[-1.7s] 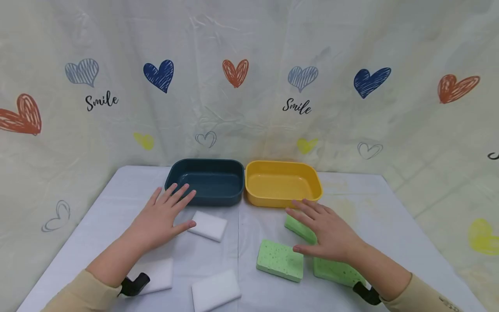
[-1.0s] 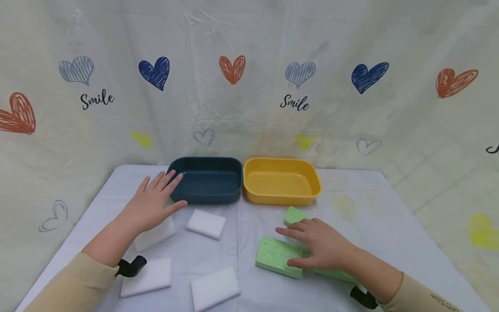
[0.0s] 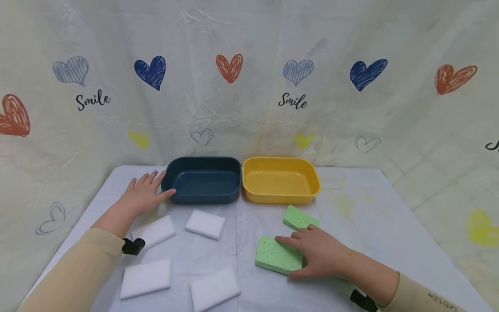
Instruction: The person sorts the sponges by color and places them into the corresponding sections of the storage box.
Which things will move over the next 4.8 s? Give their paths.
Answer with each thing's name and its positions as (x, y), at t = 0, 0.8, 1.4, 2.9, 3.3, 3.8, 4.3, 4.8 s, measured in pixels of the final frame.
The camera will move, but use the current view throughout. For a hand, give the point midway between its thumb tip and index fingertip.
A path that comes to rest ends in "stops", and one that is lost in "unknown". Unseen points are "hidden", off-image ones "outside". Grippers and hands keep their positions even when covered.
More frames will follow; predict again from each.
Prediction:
green sponge: (279, 256) (280, 239) (273, 215) (211, 173) (204, 179) stops
right hand: (288, 259) (292, 243) (285, 222) (223, 177) (215, 181) (213, 183) (212, 183) (210, 175)

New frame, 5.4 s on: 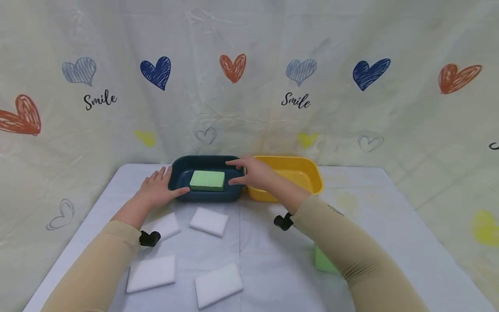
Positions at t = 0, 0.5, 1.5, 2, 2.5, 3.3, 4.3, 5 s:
small green sponge: (308, 218) (308, 218) (308, 218) (308, 218) (305, 221) (304, 216) (282, 194) (222, 178)
right hand: (234, 174) (265, 193) (307, 219) (307, 224) (312, 227) (317, 222) (297, 200) (235, 182)

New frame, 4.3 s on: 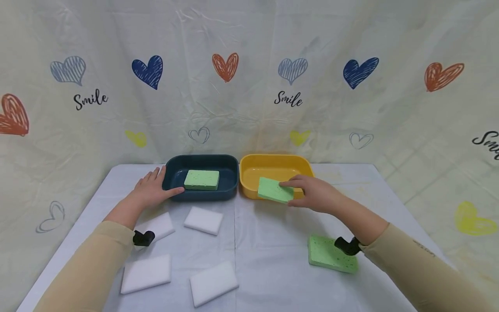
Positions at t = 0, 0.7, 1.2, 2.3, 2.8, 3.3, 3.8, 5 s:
small green sponge: (276, 191) (216, 176) (193, 178) (187, 178) stops
right hand: (291, 196) (229, 181) (205, 181) (205, 173) (228, 167) (261, 185) (304, 219) (343, 258)

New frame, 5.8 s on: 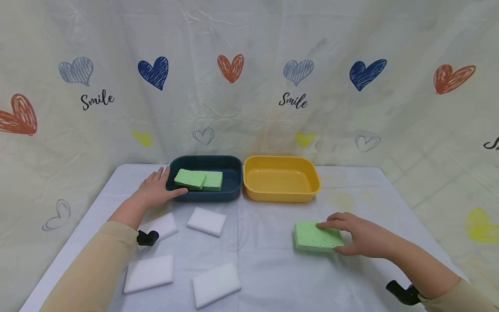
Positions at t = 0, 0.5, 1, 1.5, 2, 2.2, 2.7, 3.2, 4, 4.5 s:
large green sponge: (318, 237) (289, 207) (252, 184) (226, 174) (221, 177) stops
right hand: (332, 241) (303, 212) (264, 188) (238, 177) (233, 179) (232, 180) (234, 180) (233, 177) (258, 170) (295, 173)

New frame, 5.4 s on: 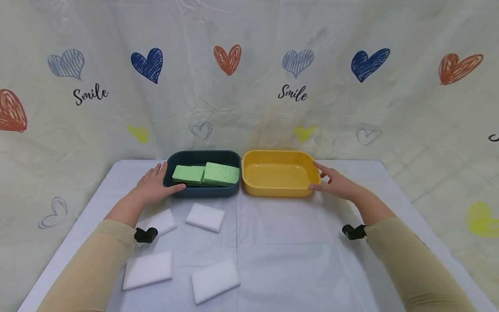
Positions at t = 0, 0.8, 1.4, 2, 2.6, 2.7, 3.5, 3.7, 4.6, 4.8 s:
white sponge: (205, 217) (205, 217) (205, 217) (205, 217) (205, 217) (205, 217) (208, 215) (210, 211) (243, 177) (253, 170)
left hand: (180, 174) (180, 174) (177, 175) (192, 215) (204, 219) (204, 218) (205, 216) (207, 213) (240, 180) (249, 174)

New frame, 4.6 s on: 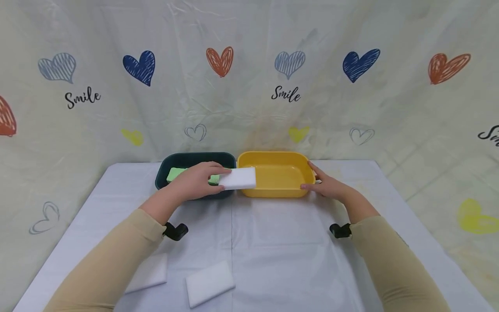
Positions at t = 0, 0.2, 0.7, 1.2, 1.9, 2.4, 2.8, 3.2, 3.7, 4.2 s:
white sponge: (237, 179) (247, 172) (261, 175) stops
left hand: (234, 181) (243, 175) (259, 176) (261, 177) (261, 173) (245, 183) (212, 197) (174, 213) (162, 230) (160, 232)

